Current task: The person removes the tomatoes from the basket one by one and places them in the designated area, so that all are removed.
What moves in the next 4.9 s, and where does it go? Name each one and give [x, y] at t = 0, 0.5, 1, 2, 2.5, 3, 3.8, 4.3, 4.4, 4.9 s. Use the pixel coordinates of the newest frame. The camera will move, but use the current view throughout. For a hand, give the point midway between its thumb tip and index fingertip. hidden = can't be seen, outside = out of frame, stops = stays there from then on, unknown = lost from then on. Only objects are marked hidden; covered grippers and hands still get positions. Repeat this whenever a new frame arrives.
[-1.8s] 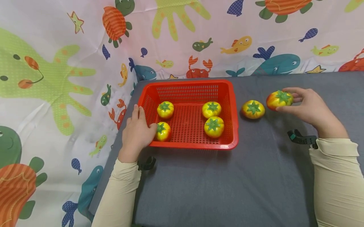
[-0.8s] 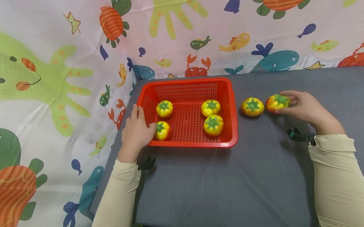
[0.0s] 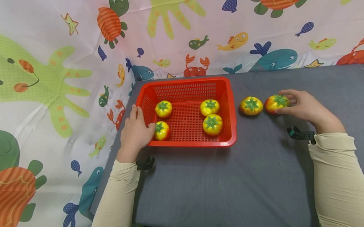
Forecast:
right hand: [277, 103] [277, 102] [276, 100] [251, 95] [238, 90] [227, 90] [208, 91] [198, 93] [198, 94] [200, 96]

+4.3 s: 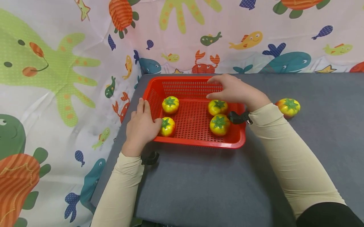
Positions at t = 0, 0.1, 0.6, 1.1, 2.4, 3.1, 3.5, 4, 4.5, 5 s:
yellow-red toy tomato: [218, 107] [218, 107] [218, 107] [218, 107] [217, 107] [214, 104] [214, 101] [213, 98] [217, 95] [218, 96]
right hand: [208, 91] [208, 92] [209, 95] [211, 100] [214, 107] [212, 103] [212, 101] [212, 97] [215, 94] [216, 95]

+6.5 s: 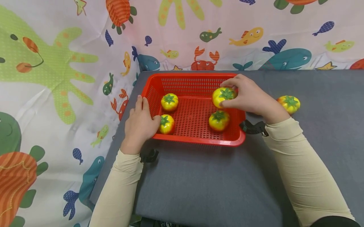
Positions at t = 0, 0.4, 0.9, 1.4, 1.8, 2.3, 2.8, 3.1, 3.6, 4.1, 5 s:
yellow-red toy tomato: [224, 98] [228, 99] [236, 101] [243, 104] [245, 106] [255, 105] [265, 106] [267, 108] [266, 112] [265, 115] [262, 120]
right hand: [221, 96] [224, 97] [233, 100] [239, 102] [242, 105] [250, 105] [260, 105] [262, 108] [261, 111] [260, 114] [258, 118]

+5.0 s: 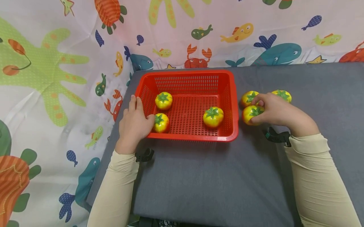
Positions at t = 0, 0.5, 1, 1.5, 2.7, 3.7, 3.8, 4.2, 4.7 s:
right hand: [251, 113] [250, 115] [250, 115] [250, 115] [251, 111] [240, 105] [240, 105] [237, 103] [227, 104]

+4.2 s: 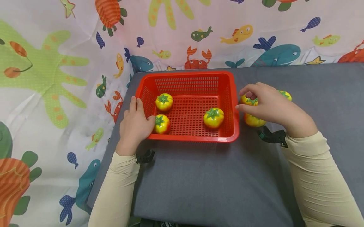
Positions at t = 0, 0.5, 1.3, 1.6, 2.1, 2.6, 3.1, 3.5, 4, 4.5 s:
right hand: [237, 104] [228, 105] [216, 104] [212, 105] [207, 108] [206, 111] [205, 116] [206, 117] [208, 119] [208, 121]

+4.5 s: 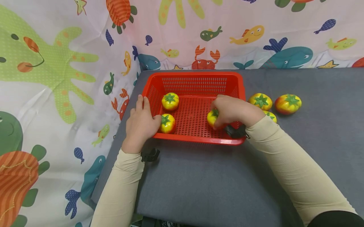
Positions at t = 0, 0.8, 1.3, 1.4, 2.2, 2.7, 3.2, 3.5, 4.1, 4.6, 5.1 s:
yellow-red toy tomato: [217, 119] [217, 113] [219, 113] [219, 113] [224, 115] [231, 115] [235, 113] [239, 113] [261, 107] [281, 103] [291, 104]
right hand: [214, 122] [212, 114] [213, 114] [214, 114] [219, 117] [224, 116] [228, 115] [233, 114] [253, 108] [272, 103] [282, 104]

